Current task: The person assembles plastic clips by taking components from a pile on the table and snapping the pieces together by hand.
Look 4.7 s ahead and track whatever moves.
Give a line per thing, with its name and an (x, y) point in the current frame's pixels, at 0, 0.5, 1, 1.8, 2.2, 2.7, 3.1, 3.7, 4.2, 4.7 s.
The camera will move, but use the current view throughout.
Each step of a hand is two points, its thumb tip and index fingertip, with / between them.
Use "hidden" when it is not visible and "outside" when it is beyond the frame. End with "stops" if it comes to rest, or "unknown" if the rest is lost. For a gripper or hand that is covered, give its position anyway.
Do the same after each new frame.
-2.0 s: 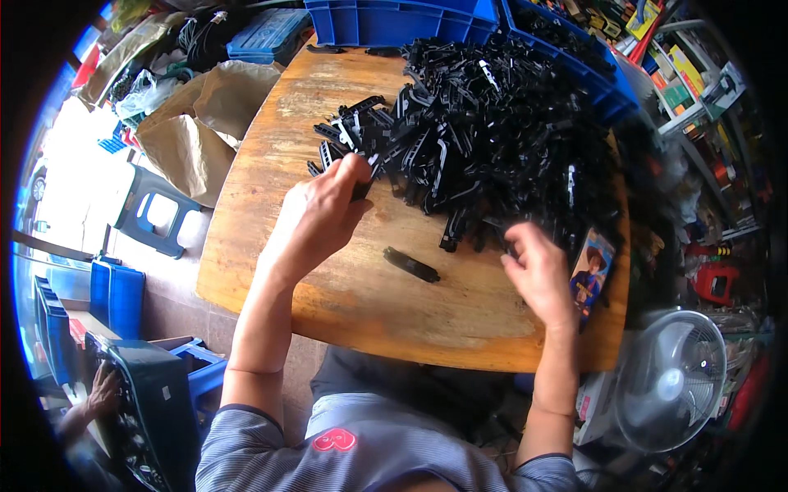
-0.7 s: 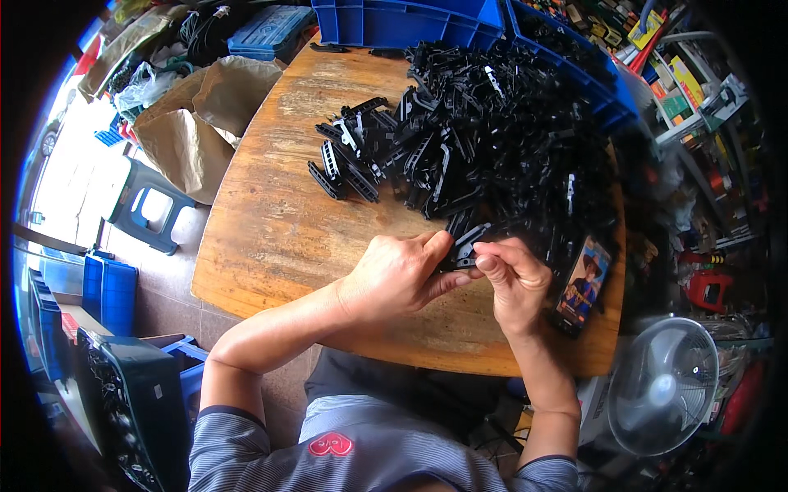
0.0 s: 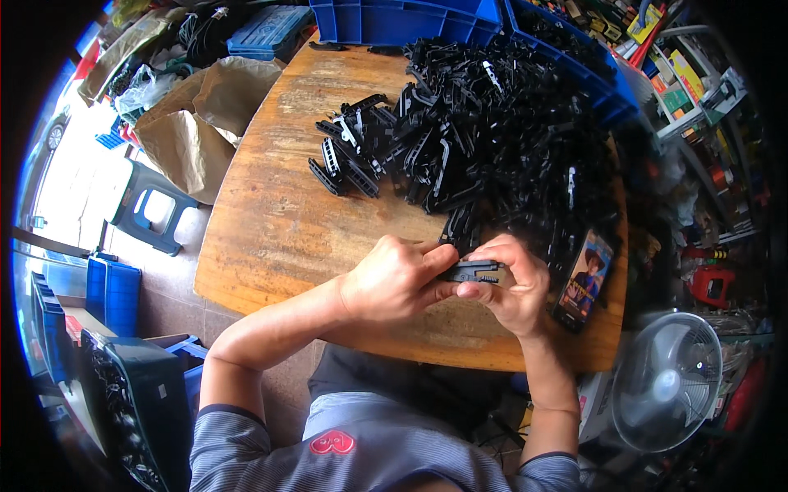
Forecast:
bunch of black plastic clips: (468, 271) (383, 222) (415, 230) (463, 243) (447, 254) (444, 260) (449, 273) (444, 275) (448, 284) (441, 282)
left hand: (454, 296)/(443, 267) (399, 225)/(400, 211) (412, 249)/(415, 237) (464, 261)/(466, 249) (453, 270)/(458, 247) (446, 275)/(450, 248) (443, 288)/(448, 262) (438, 287)/(437, 266) (435, 296)/(434, 275) (418, 292)/(440, 265)
right hand: (452, 288)/(475, 259) (523, 238)/(518, 222) (508, 250)/(503, 237) (490, 266)/(500, 254) (476, 263)/(483, 248) (466, 272)/(470, 256) (462, 291)/(479, 250) (462, 289)/(477, 244) (464, 300)/(473, 268) (466, 291)/(467, 267)

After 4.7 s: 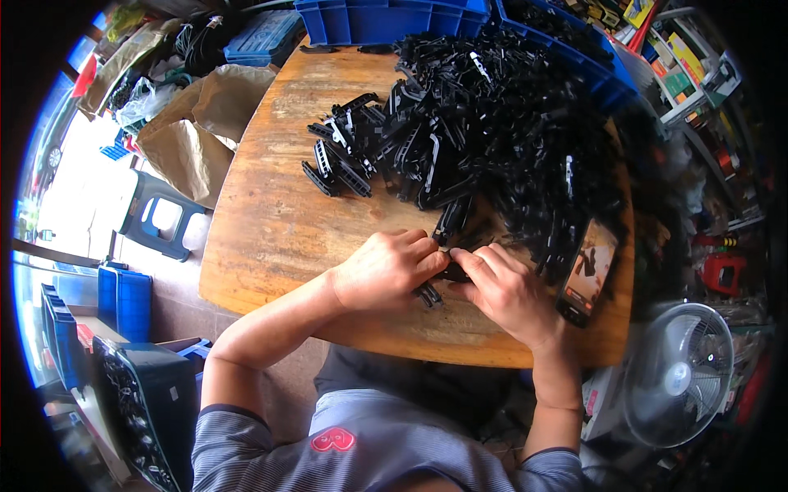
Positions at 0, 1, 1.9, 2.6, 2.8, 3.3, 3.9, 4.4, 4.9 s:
bunch of black plastic clips: (441, 278) (419, 234) (419, 203) (451, 250) (455, 256) (460, 253) (599, 66) hidden hidden
bunch of black plastic clips: hidden hidden hidden hidden hidden hidden hidden (377, 173) (445, 202)
forked black plastic piece: hidden hidden hidden hidden hidden hidden (485, 255) (485, 255) (464, 238)
left hand: (418, 288)/(439, 261) (409, 236)/(420, 224) (443, 229)/(438, 219) (455, 267)/(457, 241) (452, 269)/(449, 242) (452, 282)/(464, 242) (353, 210)/(360, 185) (375, 180)/(378, 158) (440, 227)/(449, 222)
right hand: (466, 287)/(466, 263) (489, 248)/(490, 229) (518, 256)/(515, 223) (477, 261)/(487, 239) (471, 263)/(484, 233) (459, 280)/(486, 247) (572, 42)/(587, 51) (499, 263)/(496, 253) (476, 246)/(481, 218)

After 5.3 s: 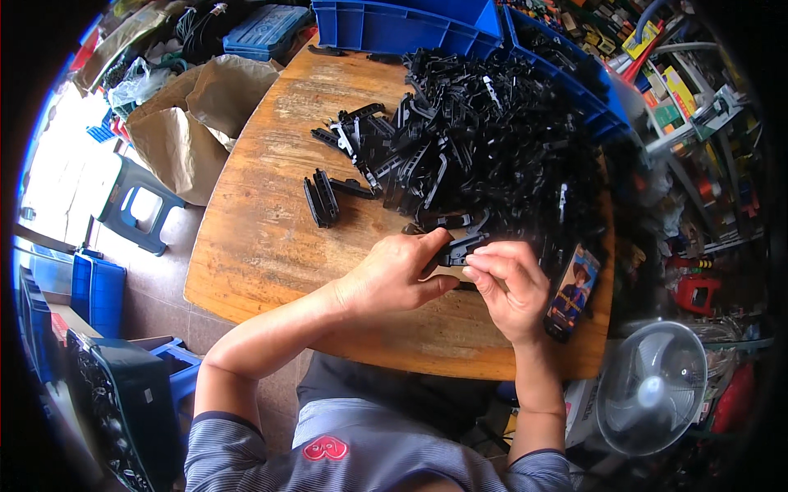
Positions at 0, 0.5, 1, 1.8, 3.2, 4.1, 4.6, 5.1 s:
bunch of black plastic clips: (453, 252) (461, 267) (463, 284) (384, 192) (447, 289) (437, 281) (328, 184) (373, 188)
flat black plastic piece: (414, 230) (414, 230) (414, 230) (414, 230) (414, 230) (414, 230) (414, 230) (436, 251)
left hand: (448, 279)/(444, 252) (454, 290)/(435, 266) (450, 297)/(458, 267) (400, 208)/(403, 196) (436, 293)/(449, 272) (429, 269)/(454, 239) (324, 198)/(323, 180) (391, 211)/(403, 181)
right hand: (468, 271)/(474, 257) (457, 292)/(479, 246) (449, 299)/(468, 276) (483, 263)/(488, 247) (458, 305)/(481, 271) (451, 294)/(458, 262) (473, 254)/(467, 232) (439, 262)/(438, 249)

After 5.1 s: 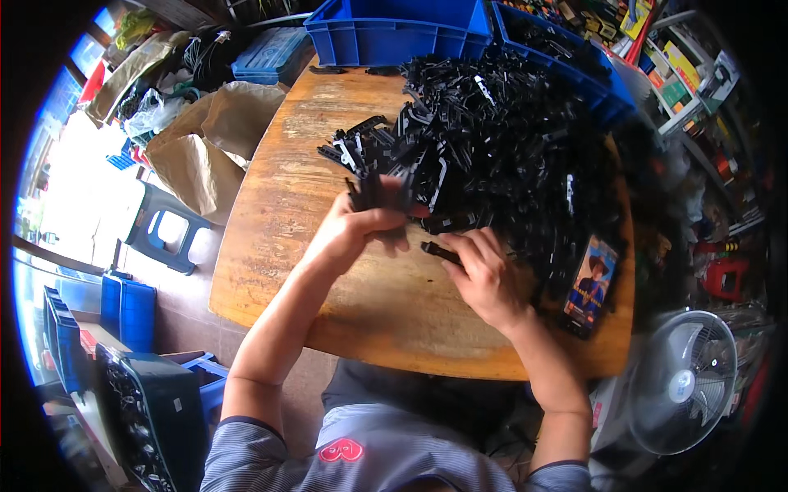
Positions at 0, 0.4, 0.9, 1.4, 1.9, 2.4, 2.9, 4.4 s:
bunch of black plastic clips: (376, 197) (413, 228) (442, 260) (450, 276) (464, 271) (607, 48) hidden hidden
flat black plastic piece: (441, 252) (454, 247) (466, 246) hidden hidden hidden hidden hidden
left hand: (393, 216)/(404, 187) (435, 250)/(437, 236) (448, 276)/(448, 250) (444, 290)/(448, 264) (454, 298)/(463, 220) (394, 227)/(383, 218) (351, 215)/(351, 209) (475, 286)/(453, 267)
right hand: (448, 264)/(445, 250) (466, 263)/(468, 240) (469, 267)/(467, 251) (459, 286)/(476, 258) (440, 296)/(460, 233) (589, 44)/(610, 43) (383, 202)/(383, 201) (472, 282)/(489, 268)

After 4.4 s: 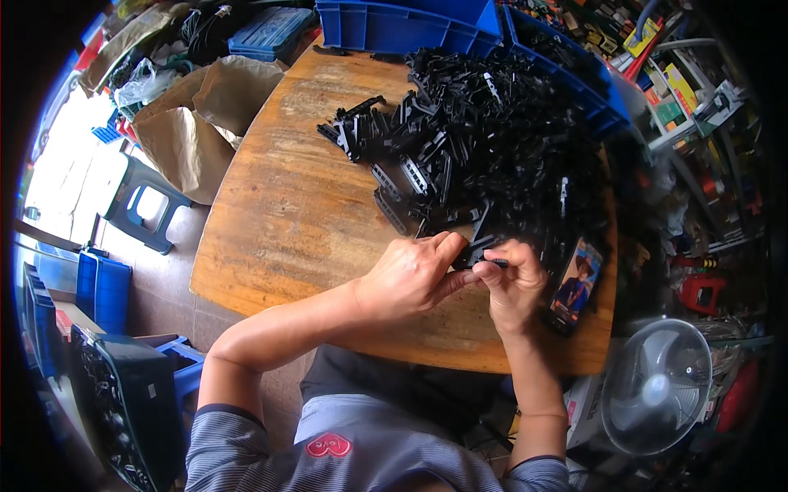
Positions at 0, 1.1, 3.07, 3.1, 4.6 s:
bunch of black plastic clips: (470, 256) (399, 216) (440, 286) (438, 278) (431, 232)
left hand: (472, 277)/(451, 257) (377, 219)/(395, 205) (447, 278)/(454, 255) (446, 275)/(454, 251) (444, 252)/(456, 229)
right hand: (470, 273)/(487, 260) (431, 254)/(420, 239) (448, 282)/(461, 258) (450, 278)/(458, 254) (474, 260)/(482, 240)

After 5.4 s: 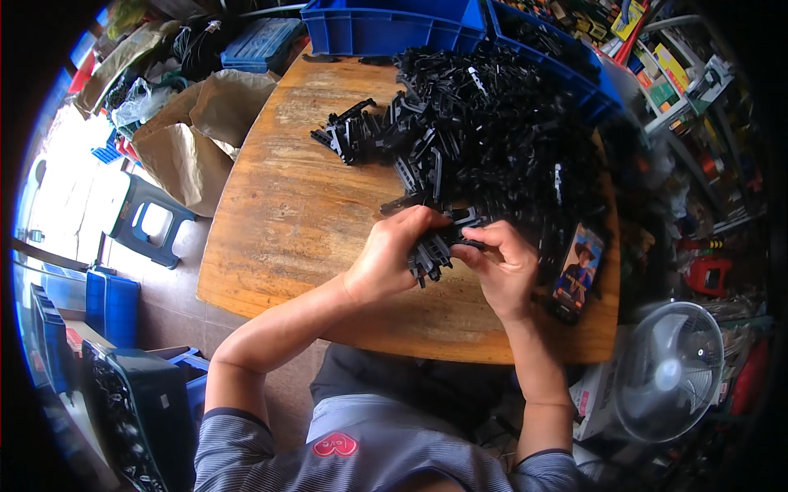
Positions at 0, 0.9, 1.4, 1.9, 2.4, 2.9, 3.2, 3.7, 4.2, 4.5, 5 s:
bunch of black plastic clips: (437, 250) (455, 246) (627, 61) hidden hidden hidden hidden hidden hidden hidden hidden
black plastic clip: hidden hidden hidden hidden hidden (454, 224) (449, 209) (464, 225) (470, 226) stops
left hand: (441, 255)/(445, 224) (450, 269)/(450, 197) (406, 204)/(409, 152) (392, 170)/(387, 156) (444, 216)/(447, 204) (433, 192)/(442, 182) (439, 197)/(442, 183) (427, 263)/(447, 257) (452, 248)/(461, 225) (469, 256)/(468, 219) (464, 250)/(464, 217)
right hand: (454, 254)/(465, 233) (420, 277)/(449, 207) (618, 60)/(639, 58) (597, 294)/(603, 285) (511, 246)/(516, 241) (458, 271)/(461, 258) (452, 228)/(466, 188) (483, 224)/(493, 212) (480, 244)/(482, 228) (474, 248)/(481, 229) (464, 240)/(484, 209)

